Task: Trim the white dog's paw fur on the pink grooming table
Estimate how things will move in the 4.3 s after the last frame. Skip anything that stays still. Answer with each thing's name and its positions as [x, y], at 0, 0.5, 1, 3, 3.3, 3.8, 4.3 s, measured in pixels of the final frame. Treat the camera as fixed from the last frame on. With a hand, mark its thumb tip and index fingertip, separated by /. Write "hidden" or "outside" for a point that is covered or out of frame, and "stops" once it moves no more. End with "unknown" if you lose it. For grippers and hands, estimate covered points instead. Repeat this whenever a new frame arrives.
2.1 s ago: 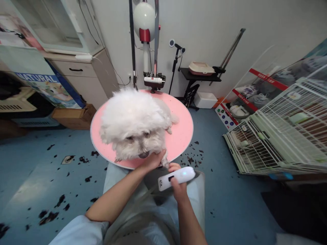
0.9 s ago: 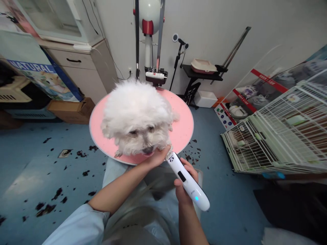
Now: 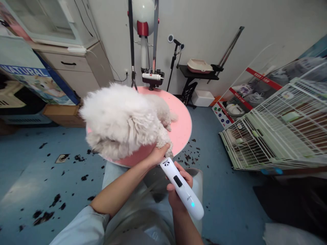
white electric pet clipper: [181, 187] [190, 192] [190, 180] hidden [168, 191] [166, 188] [175, 185]
fluffy white dog: [131, 122] [125, 121] [127, 126] [131, 126] [128, 127] stops
right hand: [170, 188]/[180, 175] [180, 188]/[184, 176] [185, 176]/[187, 168] unknown

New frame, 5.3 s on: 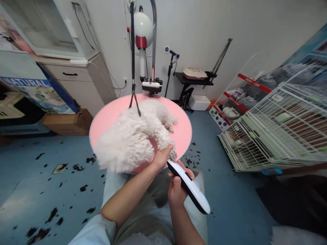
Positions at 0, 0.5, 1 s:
white electric pet clipper: [189, 186] [190, 183] [196, 185]
right hand: [177, 176]/[184, 172] [181, 175]/[185, 169] [185, 178]/[191, 169]

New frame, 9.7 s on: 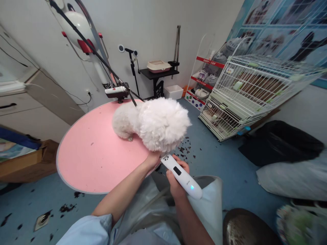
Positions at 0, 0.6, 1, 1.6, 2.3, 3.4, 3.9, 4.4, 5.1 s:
white electric pet clipper: [181, 176] [186, 173] [186, 175] [185, 172] [185, 167] hidden hidden [177, 165] [181, 170]
left hand: [167, 147]/[166, 147] [164, 145]/[165, 150] [165, 146]/[164, 149] [164, 145]/[165, 151] [164, 146]/[163, 150] [163, 145]/[162, 147] [161, 144]/[159, 146] [157, 144]/[155, 144] [162, 146]/[161, 145]
right hand: [169, 172]/[177, 164] [178, 170]/[182, 165] [177, 171]/[182, 166] [175, 168]/[181, 163] [180, 163]/[181, 160] unknown

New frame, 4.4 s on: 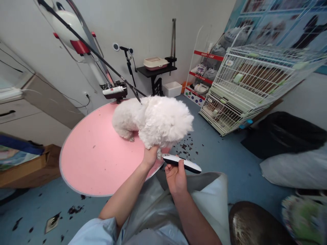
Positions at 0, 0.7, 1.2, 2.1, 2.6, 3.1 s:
white electric pet clipper: [181, 163] [185, 168] [184, 191] [186, 161] [180, 182] [182, 184]
left hand: [160, 144]/[158, 143] [164, 146]/[164, 144] [168, 143]/[165, 144] [164, 145]/[163, 146] [161, 145]/[161, 144] [167, 143]/[165, 141]
right hand: [181, 158]/[176, 156] [178, 164]/[182, 158] [172, 182]/[177, 173] [181, 165]/[179, 156] [166, 178]/[176, 169] [166, 179]/[173, 170]

